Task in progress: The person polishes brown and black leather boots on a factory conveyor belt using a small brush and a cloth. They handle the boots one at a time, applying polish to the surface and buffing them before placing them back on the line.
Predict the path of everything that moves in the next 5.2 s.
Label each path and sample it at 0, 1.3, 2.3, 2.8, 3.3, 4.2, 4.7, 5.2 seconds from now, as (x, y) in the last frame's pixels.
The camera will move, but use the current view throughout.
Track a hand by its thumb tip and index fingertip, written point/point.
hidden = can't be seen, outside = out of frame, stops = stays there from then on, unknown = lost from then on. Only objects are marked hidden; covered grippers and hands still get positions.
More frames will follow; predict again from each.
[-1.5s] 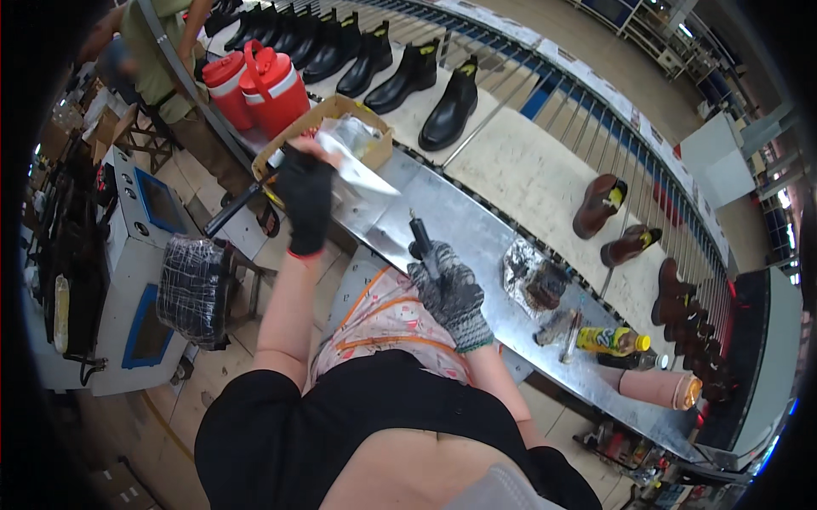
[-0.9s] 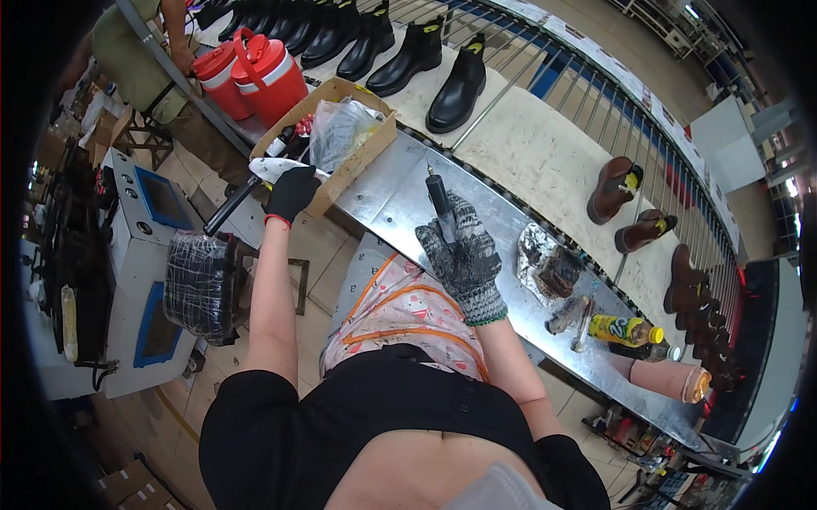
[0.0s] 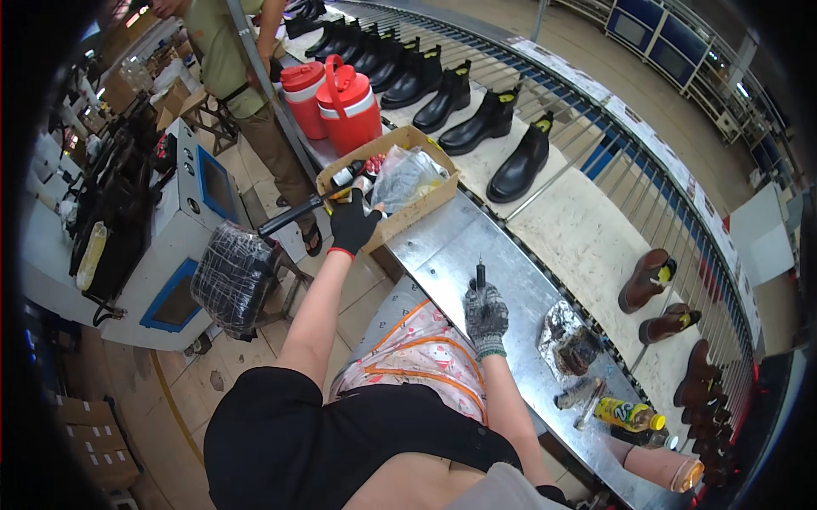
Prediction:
black polish syringe: (481, 282) (482, 280) (496, 286) (522, 288) (516, 284) (533, 304) (521, 296) (518, 295)
left hand: (382, 208)/(361, 185) (129, 474)/(134, 479) (84, 253)/(77, 245) (494, 286)/(493, 259) (494, 285)/(494, 257) (510, 296)/(516, 269) (504, 294)/(512, 267) (501, 288)/(514, 264)
right hand: (469, 292)/(476, 288) (469, 290)/(476, 285) (485, 296)/(490, 294) (498, 291)/(508, 290) (496, 289)/(503, 289) (502, 307)/(514, 299) (501, 299)/(510, 294) (497, 299)/(508, 293)

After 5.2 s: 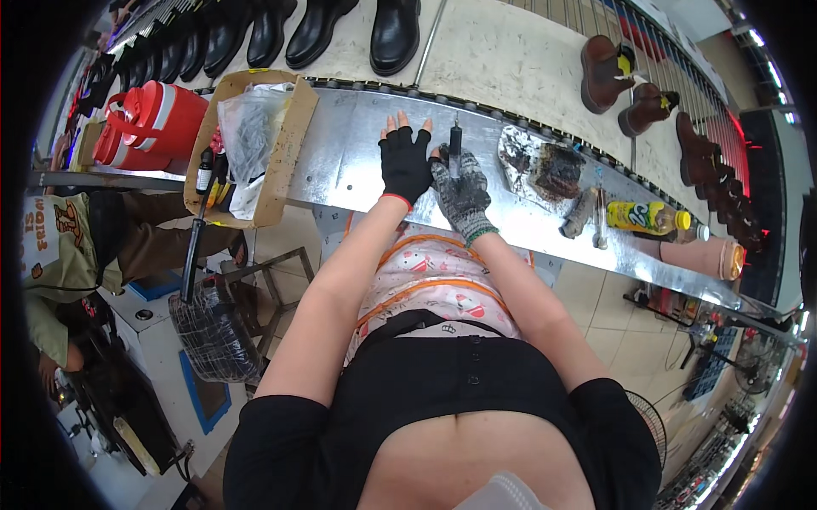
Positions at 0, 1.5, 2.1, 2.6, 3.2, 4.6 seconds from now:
black polish syringe: (454, 147) (445, 153) (441, 148) (438, 148) (442, 149) (520, 189)
right hand: (435, 165)/(442, 151) (426, 174)/(437, 161) (427, 167)/(434, 153) (423, 168)/(433, 152) (429, 169)/(435, 156) (496, 197)/(500, 194)

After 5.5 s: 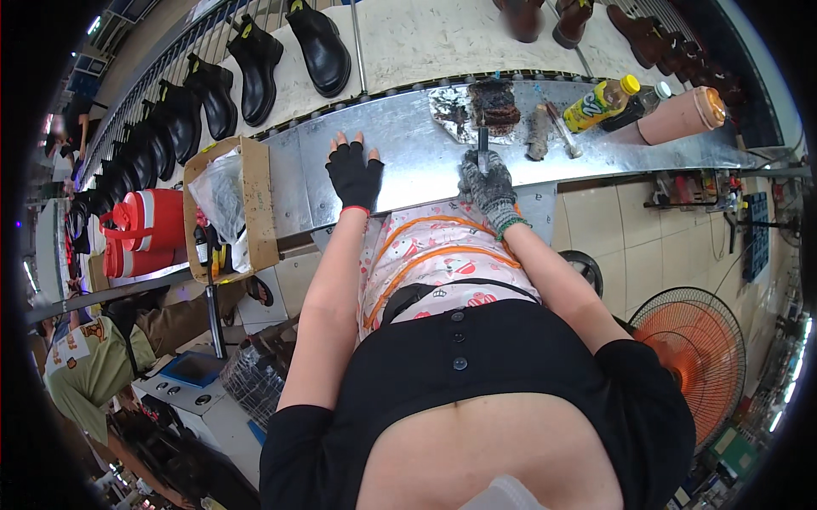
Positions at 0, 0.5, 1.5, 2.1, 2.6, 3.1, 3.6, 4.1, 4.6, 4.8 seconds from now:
black polish syringe: (483, 147) (468, 155) (503, 38) (518, 65) (414, 147) (427, 134) (445, 118) stops
left hand: (374, 152)/(357, 133) (377, 158)/(361, 137) (375, 164)/(361, 144) (391, 160)/(375, 140) (388, 157)/(371, 137) unknown
right hand: (464, 165)/(469, 159) (457, 175)/(462, 169) (462, 45)/(468, 22) (519, 78)/(503, 49) (411, 170)/(405, 144) (420, 156)/(419, 125) (441, 138)/(438, 123) (438, 143)/(441, 121) stops

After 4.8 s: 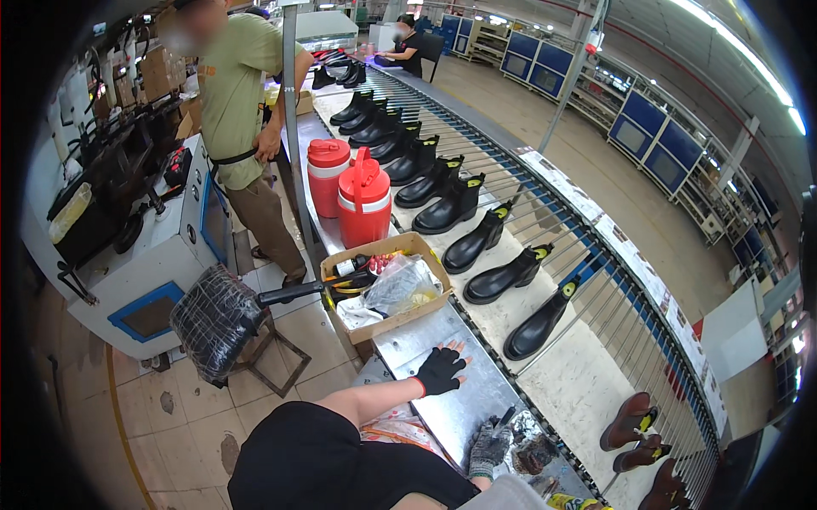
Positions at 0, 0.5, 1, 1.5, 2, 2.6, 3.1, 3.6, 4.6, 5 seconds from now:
black polish syringe: (506, 419) (503, 418) (504, 428) (501, 433) (492, 429) (499, 437) (491, 437) (495, 434) (500, 431) (502, 430)
black leather ankle boot: (540, 323) (540, 323) (540, 323) (540, 323) (540, 323) (540, 323) (542, 333) (526, 337) (480, 391) (480, 391)
left hand: (461, 379)/(469, 357) (460, 378)/(468, 357) (460, 378)/(468, 356) (456, 377)/(464, 357) (573, 356)/(607, 343) (586, 340)/(591, 316) (555, 339)/(537, 320) (540, 339)/(527, 322) (573, 467)/(585, 453) (448, 263)/(426, 248)
right hand: (485, 425)/(506, 414) (482, 424)/(500, 415) (485, 432)/(509, 421) (483, 435)/(505, 425) (478, 433)/(490, 429) (472, 438)/(486, 432) (475, 439)/(492, 425) (478, 435)/(499, 424) (487, 435)/(509, 427) (483, 433)/(505, 421)

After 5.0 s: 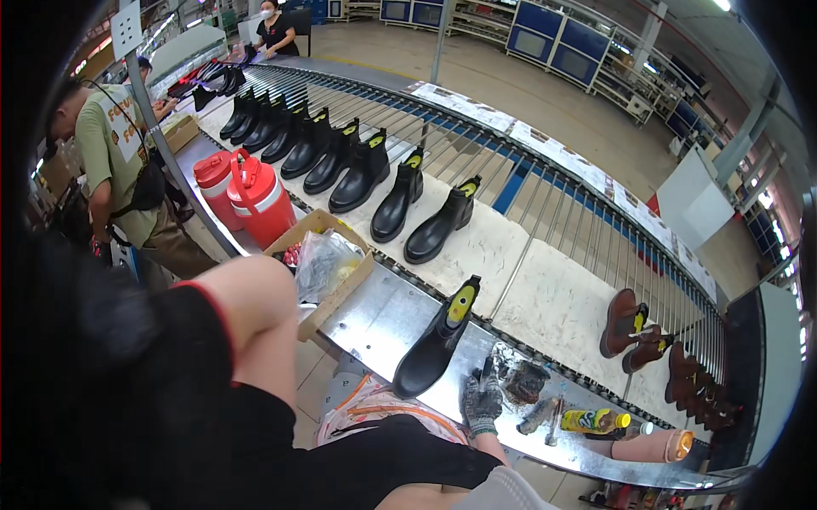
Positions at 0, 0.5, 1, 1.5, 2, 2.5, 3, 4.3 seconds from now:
black polish syringe: (486, 370) (488, 375) (507, 394) (527, 413) (548, 433) (508, 431) (510, 419) (518, 384)
black leather ankle boot: (435, 344) (435, 344) (435, 344) (435, 344) (435, 344) (435, 344) (441, 346) (460, 360)
left hand: (232, 265)/(227, 253) (264, 339)/(250, 322) (281, 379)/(275, 359) (273, 401)/(273, 378) (274, 323)/(294, 298) (456, 247)/(470, 265) (460, 251)/(465, 296) (412, 310)/(445, 353)
right hand: (469, 379)/(486, 360) (467, 380)/(476, 376) (500, 401)/(511, 391) (526, 399)/(544, 384) (540, 427)/(557, 419) (506, 437)/(514, 428) (509, 427)/(510, 422) (501, 436)/(516, 399)

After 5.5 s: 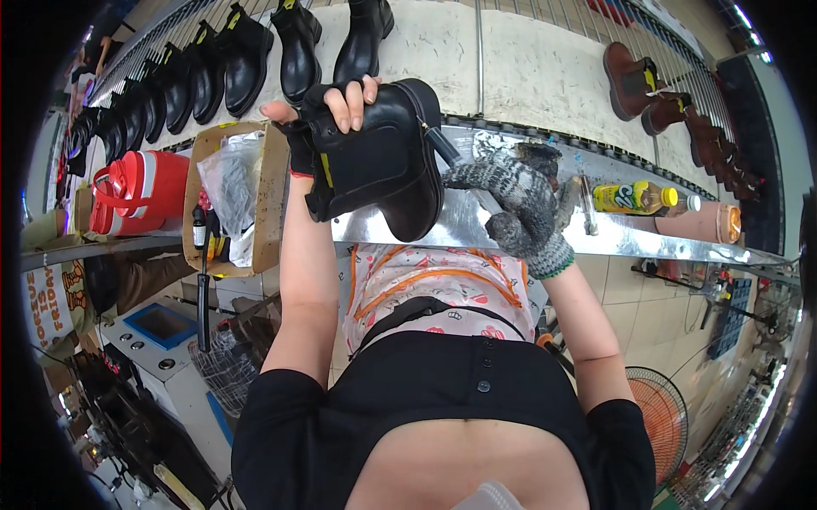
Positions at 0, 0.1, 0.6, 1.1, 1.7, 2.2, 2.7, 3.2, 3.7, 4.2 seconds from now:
black polish syringe: (452, 157) (443, 161) (433, 179) (453, 197) (463, 212) (468, 214) (486, 205) (495, 194) (492, 196) (478, 213)
black leather ankle boot: (380, 156) (375, 155) (359, 151) (359, 148) (367, 148) (373, 148) (373, 150) (391, 169) (413, 193) (425, 203)
left hand: (255, 114)/(336, 134) (250, 111)/(325, 128) (245, 104)/(303, 113) (253, 99)/(302, 100) (250, 87)/(302, 84) (262, 89)/(305, 80) (305, 89)/(297, 88) (350, 143)/(304, 137) (390, 214)/(339, 164) (412, 258)/(371, 194)
right hand: (481, 222)/(461, 178) (467, 219)/(450, 178) (458, 205)/(438, 190) (474, 205)/(450, 200) (472, 218)/(462, 213) (492, 206)/(468, 209) (532, 190)/(487, 199) (512, 193)/(496, 189) (500, 201)/(488, 191) (503, 218)/(474, 216)

